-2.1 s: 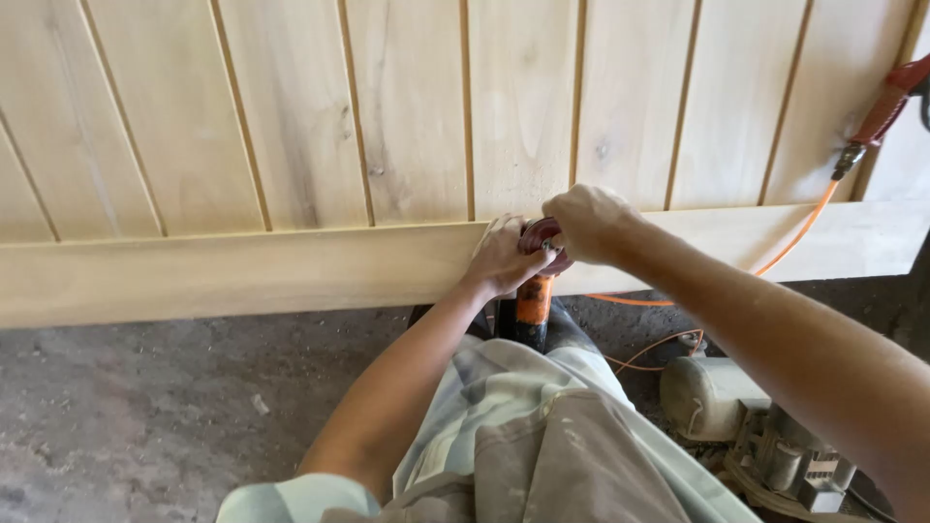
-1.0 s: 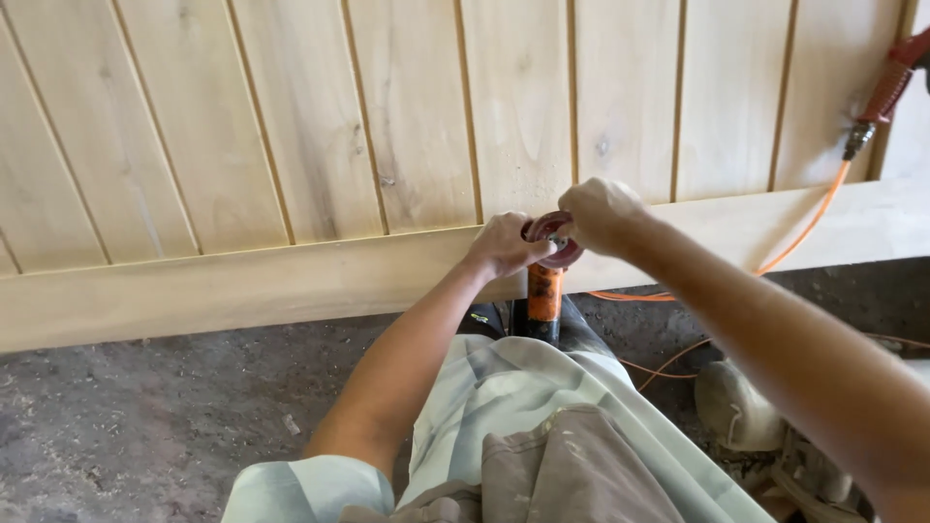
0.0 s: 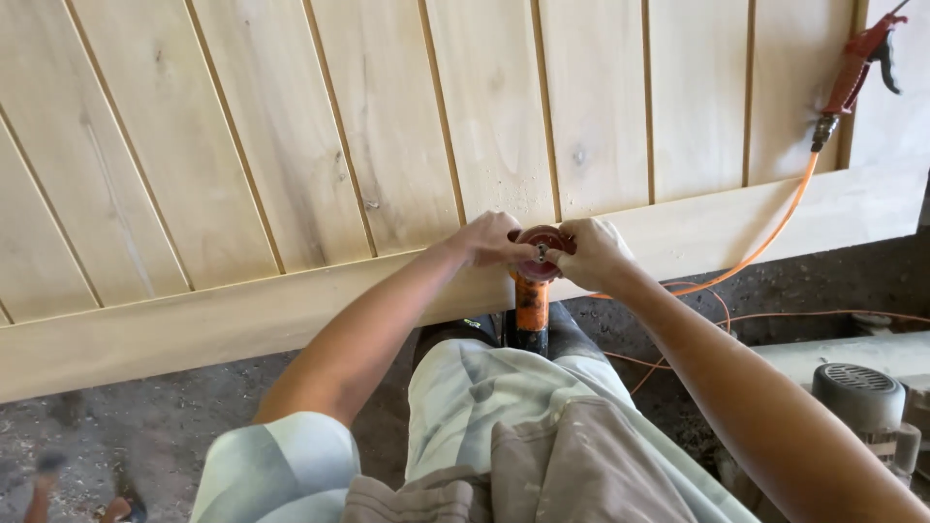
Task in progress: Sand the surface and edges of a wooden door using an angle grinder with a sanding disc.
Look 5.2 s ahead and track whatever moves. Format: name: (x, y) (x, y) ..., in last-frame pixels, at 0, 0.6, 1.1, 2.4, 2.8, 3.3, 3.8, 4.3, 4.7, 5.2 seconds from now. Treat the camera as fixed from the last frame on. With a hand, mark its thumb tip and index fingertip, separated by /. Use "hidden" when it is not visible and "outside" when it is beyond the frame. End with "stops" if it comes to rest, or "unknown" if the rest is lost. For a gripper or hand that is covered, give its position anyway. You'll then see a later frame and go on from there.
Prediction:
left hand: (533, 258)/(514, 252) (535, 256)/(521, 246) (533, 253)/(513, 251) (530, 250)/(518, 242) (543, 257)/(524, 240) (546, 258)/(542, 265) (535, 252)/(530, 244) (528, 245)/(523, 239) (527, 253)/(538, 230) (542, 263)/(532, 253)
right hand: (549, 255)/(552, 244) (543, 266)/(543, 240) (544, 250)/(547, 237) (541, 240)/(544, 231) (539, 242)/(540, 231) (499, 245)/(518, 236) (508, 227)/(530, 231) (528, 211)/(541, 229) (524, 220)/(534, 225) (498, 238)/(524, 234)

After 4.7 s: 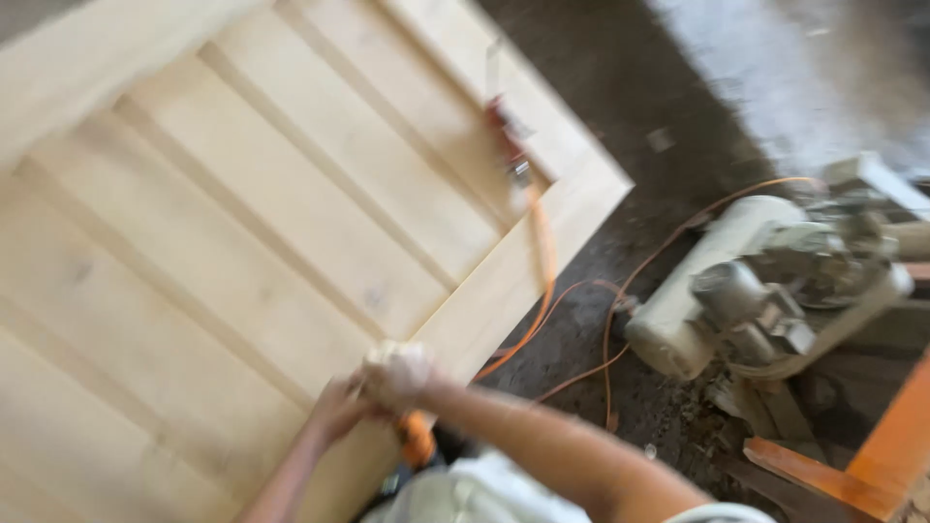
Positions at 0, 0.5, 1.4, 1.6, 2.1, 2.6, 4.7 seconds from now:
orange angle grinder with sanding disc: (414, 436) (401, 444) (409, 441) (405, 444) (422, 436) (421, 422) (542, 493)
left hand: (385, 405)/(387, 374) (393, 410)/(384, 405) (387, 407)/(379, 413) (383, 406)/(378, 402) (410, 390)/(398, 394) (403, 401)/(382, 386) (563, 487)/(547, 477)
right hand: (360, 383)/(373, 379) (351, 411)/(373, 390) (347, 398)/(380, 382) (347, 401)/(374, 388) (376, 366)/(393, 377) (423, 315)/(435, 316) unknown

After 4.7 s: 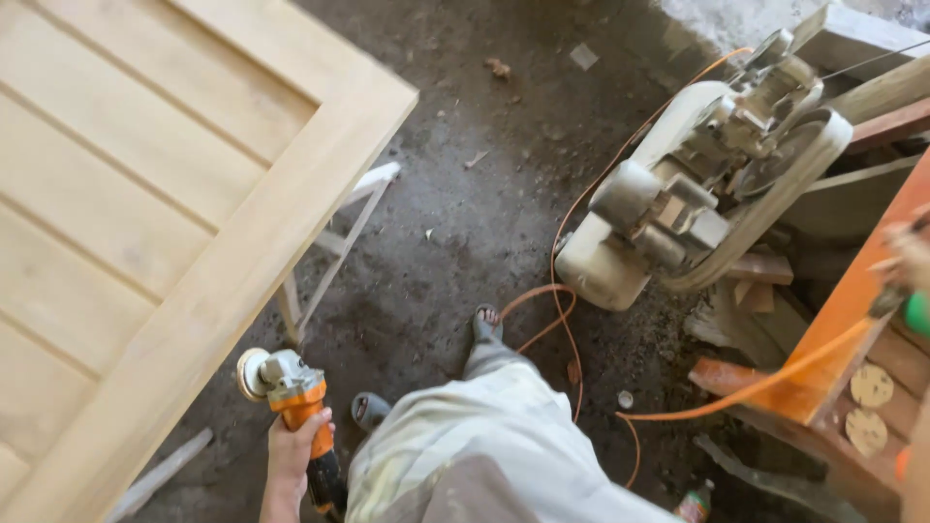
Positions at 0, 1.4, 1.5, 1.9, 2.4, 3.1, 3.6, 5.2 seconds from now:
orange angle grinder with sanding disc: (301, 414) (392, 382) (392, 384) (387, 403) (395, 394) (400, 336) (410, 350) hidden
red air blow gun with orange hose: hidden (723, 175) (704, 171) (663, 174) (667, 175) (662, 192) stops
left hand: (327, 406)/(319, 400) (418, 389)/(399, 391) (418, 393)/(398, 392) (416, 408)/(393, 407) (420, 403)/(399, 404) (413, 354)/(383, 336) (392, 357)/(385, 336) unknown

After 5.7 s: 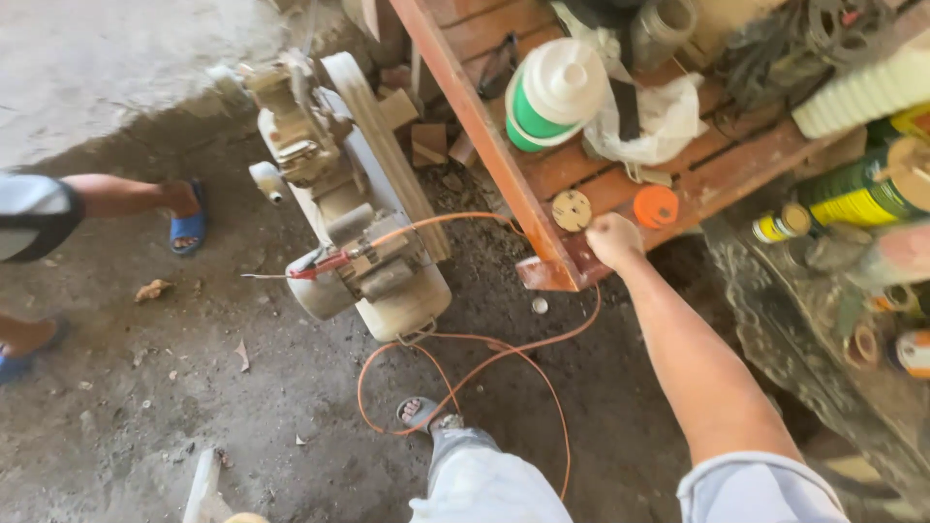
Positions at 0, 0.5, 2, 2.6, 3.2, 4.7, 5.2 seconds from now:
black-handled scissors: hidden outside outside (929, 410) (915, 453) outside outside
right hand: (591, 232)/(595, 239) (663, 330)/(670, 326) outside (916, 421)/(929, 424) (906, 463)/(897, 458) outside outside

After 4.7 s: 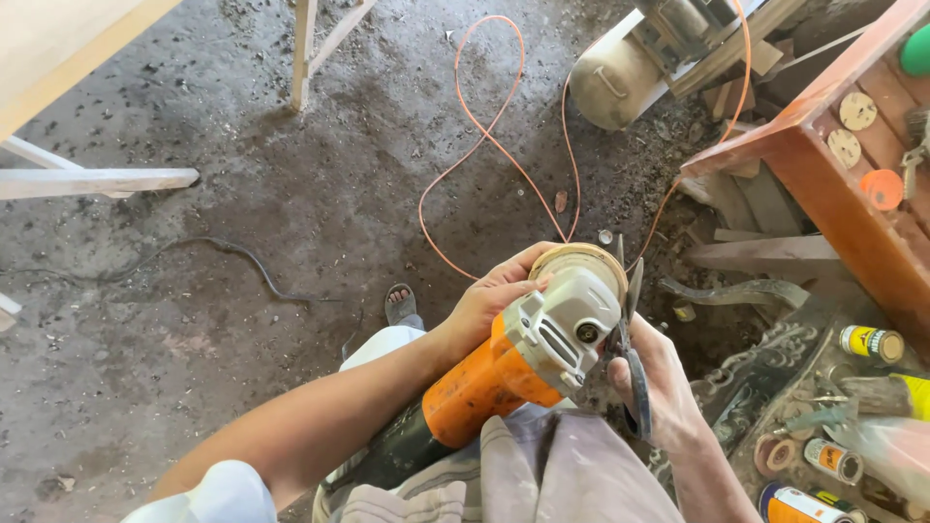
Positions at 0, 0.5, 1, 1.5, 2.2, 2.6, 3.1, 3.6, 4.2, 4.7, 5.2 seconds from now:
orange angle grinder with sanding disc: (490, 381) (479, 373) (476, 377) (473, 376) (475, 384) (476, 382) (474, 390) (474, 395) (468, 403) (451, 403) (444, 382)
black-handled scissors: (628, 337) (626, 331) (641, 337) (636, 328) (655, 334) (646, 323) (670, 337) (669, 334) (673, 337) (677, 296) (575, 335)
left hand: (549, 276)/(575, 254) (539, 269)/(564, 245) (542, 280)/(569, 256) (541, 276)/(567, 253) (548, 286)/(578, 266) (546, 281)/(574, 261) (552, 294)/(583, 277) (545, 280)/(584, 282) (544, 293)/(584, 293) (516, 293)/(552, 283) (496, 267)/(531, 251)
right hand: (612, 362)/(590, 328) (607, 361)/(603, 358) (634, 359)/(625, 347) (623, 361)/(631, 352) (635, 365)/(660, 348) (633, 358)/(649, 351) (653, 376)/(679, 347) (653, 377)/(689, 348) (656, 380)/(688, 332) (662, 337)/(652, 329) (568, 367)/(558, 347)

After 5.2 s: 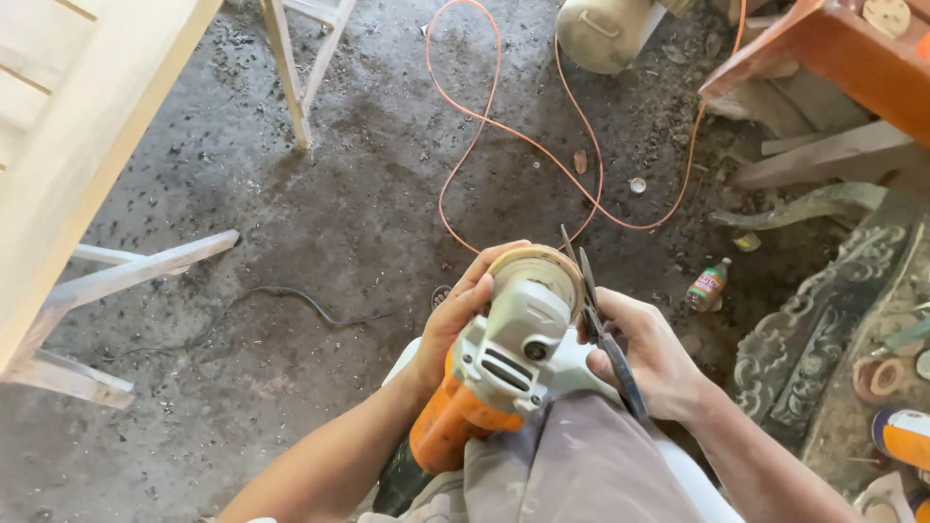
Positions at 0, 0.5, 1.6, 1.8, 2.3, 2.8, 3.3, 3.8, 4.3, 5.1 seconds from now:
orange angle grinder with sanding disc: (468, 400) (471, 392) (470, 392) (471, 392) (451, 388) (457, 383) (458, 386) (457, 389) (461, 392) (453, 373)
black-handled scissors: (596, 320) (608, 324) (609, 312) (612, 311) (594, 307) (574, 306) (590, 308) (573, 314) (579, 298) (564, 313)
left hand: (491, 277)/(527, 248) (501, 267)/(534, 246) (502, 266)/(532, 247) (504, 266)/(532, 246) (475, 263)/(509, 234) (474, 267)/(496, 230) (478, 267)/(500, 230) (472, 270)/(490, 235) (475, 275)/(491, 241) (460, 279)/(478, 250)
right hand: (587, 359)/(582, 334) (594, 361)/(617, 349) (600, 356)/(617, 340) (603, 358)/(623, 340) (596, 350)/(584, 329) (564, 345)/(570, 336) (568, 342)/(602, 338) (566, 355)/(571, 338) (570, 323)/(574, 341) (550, 344)/(567, 300)

